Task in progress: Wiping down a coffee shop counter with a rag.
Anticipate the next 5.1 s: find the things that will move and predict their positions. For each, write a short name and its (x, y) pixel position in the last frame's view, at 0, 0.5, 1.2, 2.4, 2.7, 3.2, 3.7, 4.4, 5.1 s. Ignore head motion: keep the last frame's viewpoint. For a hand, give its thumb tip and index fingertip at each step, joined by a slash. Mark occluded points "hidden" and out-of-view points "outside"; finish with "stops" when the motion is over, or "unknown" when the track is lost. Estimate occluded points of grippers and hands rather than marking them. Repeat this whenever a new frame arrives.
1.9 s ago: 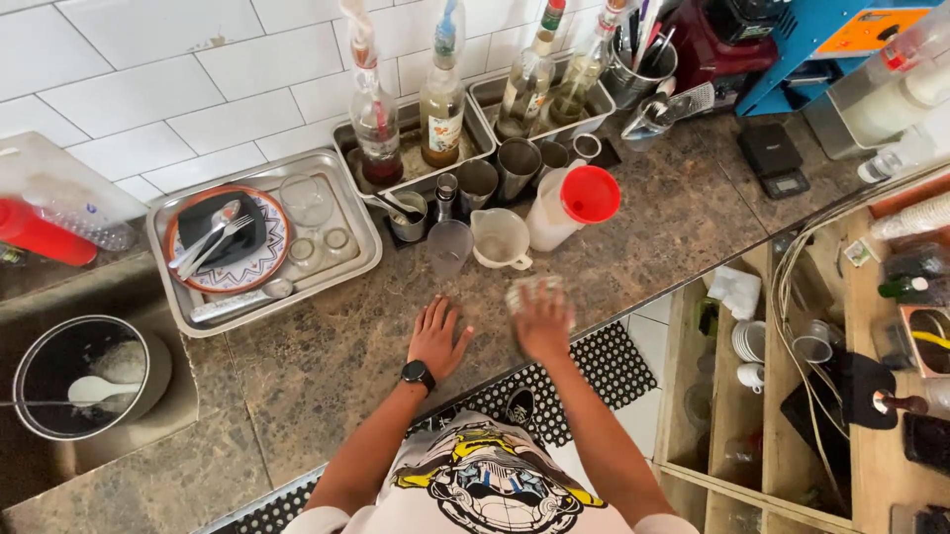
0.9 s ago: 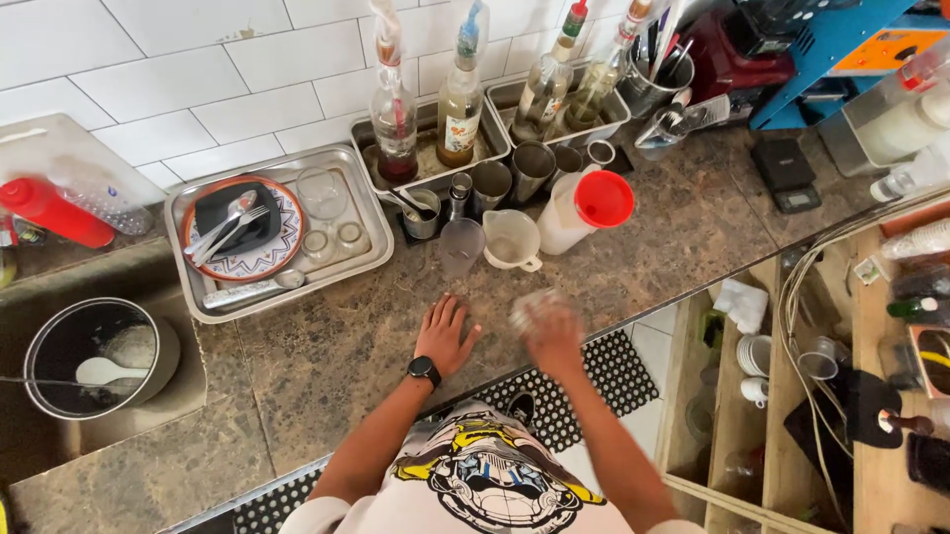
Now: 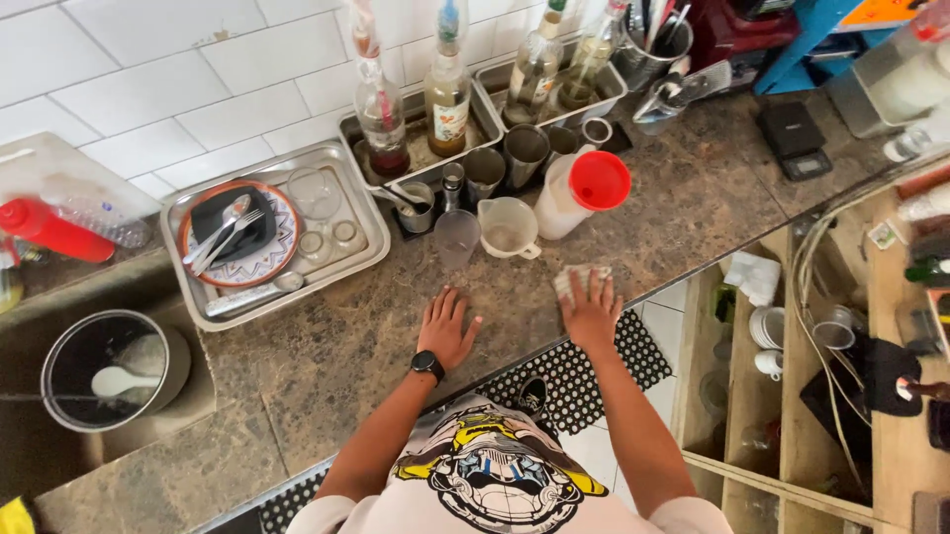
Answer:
checked white rag: (583, 285) (512, 325) (494, 329) (529, 304) (559, 284) (499, 323) (594, 276) (562, 270) (531, 294)
right hand: (563, 295)/(574, 270) (500, 353)/(492, 320) (478, 359)/(473, 328) (515, 322)/(520, 288) (545, 296)/(560, 265) (483, 343)/(487, 306) (569, 283)/(592, 257) (539, 283)/(556, 252) (509, 317)/(519, 278)

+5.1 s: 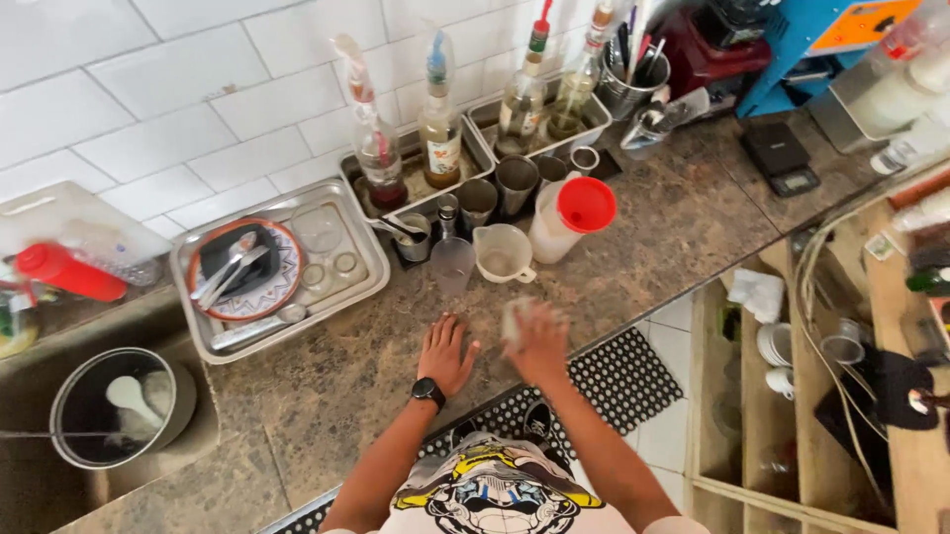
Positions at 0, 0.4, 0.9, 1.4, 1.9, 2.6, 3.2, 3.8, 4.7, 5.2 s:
checked white rag: (525, 319) (589, 303) (557, 318) (494, 350) (558, 309) (615, 290) (672, 274) (595, 307) (591, 308) (513, 340)
right hand: (505, 343)/(513, 304) (565, 309)/(584, 285) (539, 332)/(548, 295) (475, 369)/(478, 338) (533, 320)/(548, 294) (589, 289)/(603, 264) (650, 277)/(661, 260) (582, 315)/(573, 295) (573, 317)/(585, 291) (496, 359)/(493, 331)

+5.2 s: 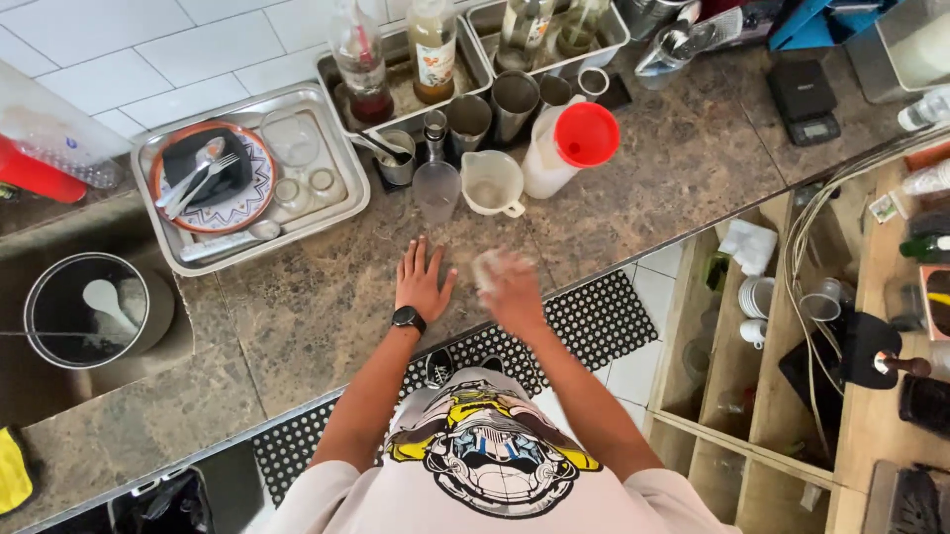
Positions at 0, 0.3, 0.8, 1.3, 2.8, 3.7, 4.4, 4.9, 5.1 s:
checked white rag: (497, 271) (613, 234) (556, 264) (543, 254) (633, 221) (553, 249) (537, 265) (585, 220) (548, 260)
right hand: (479, 289)/(477, 260) (586, 239)/(603, 218) (539, 280)/(536, 249) (525, 273)/(526, 243) (613, 225)/(626, 202) (527, 261)/(533, 228) (516, 282)/(517, 245) (559, 231)/(574, 200) (531, 278)/(530, 248)

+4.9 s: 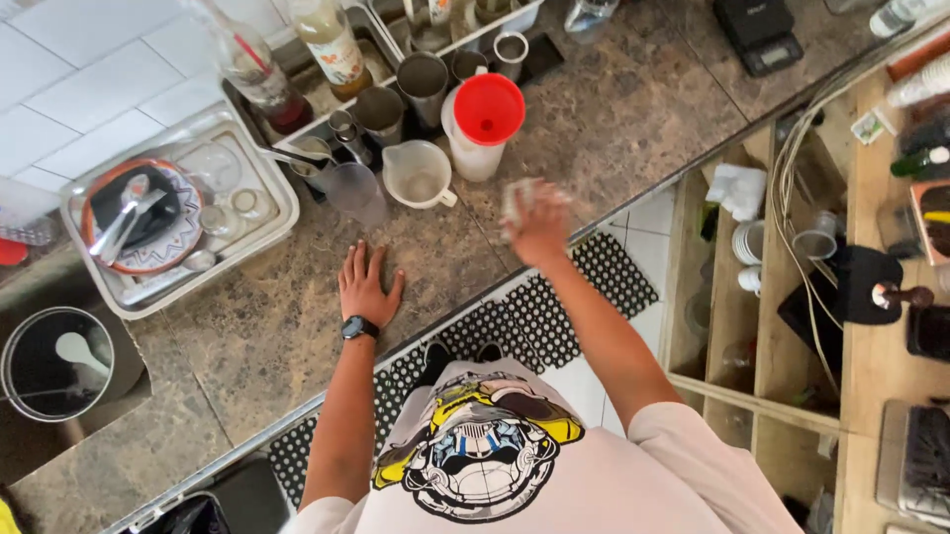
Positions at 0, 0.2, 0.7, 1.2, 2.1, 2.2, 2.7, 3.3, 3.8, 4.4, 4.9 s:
checked white rag: (530, 203) (494, 251) (511, 217) (451, 257) (433, 296) (389, 297) (426, 285) (393, 277) (346, 288) (458, 278) (494, 249)
clear plastic cup: (356, 194) (356, 194) (356, 194) (356, 194) (356, 194) (356, 194) (356, 194) (356, 194) (356, 194) (367, 206) (345, 236)
left hand: (402, 275)/(384, 248) (405, 276)/(387, 248) (403, 276)/(384, 251) (475, 280)/(458, 248) (461, 317)/(450, 282) (424, 307)/(403, 277) (457, 298)/(441, 265) (428, 286)/(410, 254) (388, 283)/(354, 265) (404, 231)/(344, 211) (383, 249)/(331, 236)
right hand: (505, 219)/(516, 184) (479, 273)/(474, 241) (482, 232)/(506, 198) (519, 224)/(536, 203) (522, 228)/(538, 201) (523, 228)/(539, 202) (525, 226)/(540, 200) (525, 225)/(541, 200) (526, 226)/(541, 200) (458, 307)/(447, 275) (479, 201)/(478, 200)

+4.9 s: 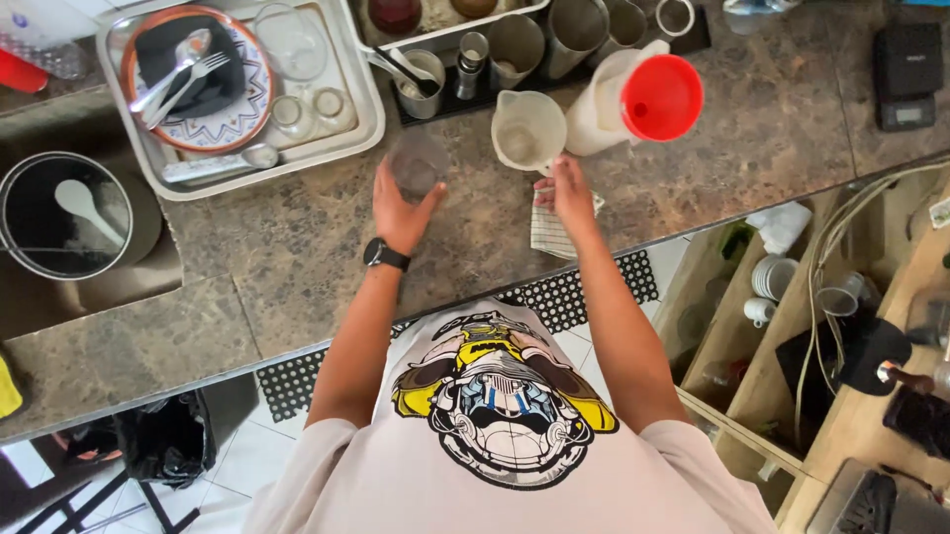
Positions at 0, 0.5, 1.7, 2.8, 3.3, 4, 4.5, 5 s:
checked white rag: (563, 221) (563, 221) (563, 221) (563, 221) (563, 221) (582, 215) (588, 185) (578, 185)
clear plastic cup: (416, 163) (297, 188) (246, 189) stops
small translucent measuring jug: (528, 131) (469, 161) (339, 182) stops
white pitcher with red funnel: (632, 102) (632, 102) (632, 102) (462, 129) (436, 142) (438, 140) (436, 133) (442, 130)
left hand: (446, 187)/(390, 153) (340, 196)/(274, 183) (339, 240)/(304, 239) (305, 223)/(304, 228) (431, 245)/(412, 234) (456, 177)/(396, 132) (453, 178)/(379, 133) (458, 211)/(416, 177)
right hand: (560, 161)/(556, 158) (507, 190)/(501, 189) (581, 154)/(663, 141) (431, 171)/(467, 137) (467, 197)/(513, 161) (556, 220)/(587, 189) (567, 188)/(600, 160) (551, 192)/(573, 160)

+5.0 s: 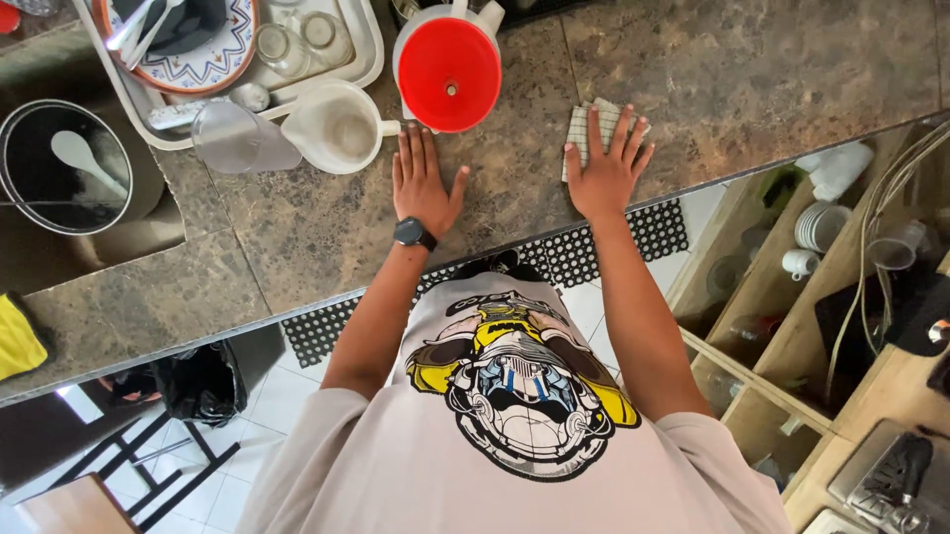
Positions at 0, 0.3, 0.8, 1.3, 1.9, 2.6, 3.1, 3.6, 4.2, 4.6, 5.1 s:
checked white rag: (598, 138) (570, 166) (435, 202) (416, 153) (390, 230) (509, 184) (554, 102) (634, 129) (658, 141) (559, 188) (556, 191)
left hand: (467, 168)/(422, 131) (486, 211)/(460, 171) (467, 216)/(444, 179) (440, 161)/(410, 125) (418, 253)/(407, 214) (470, 207)/(463, 172) (447, 217)/(434, 181) stops
right hand: (569, 146)/(594, 109) (550, 183)/(561, 140) (504, 180)/(511, 145) (518, 189)/(534, 157) (517, 188)/(530, 157) (485, 221)/(484, 177) (529, 128)/(537, 83) (602, 140)/(627, 104) (622, 146)/(648, 114) (538, 212)/(527, 183) (524, 213)/(538, 169)

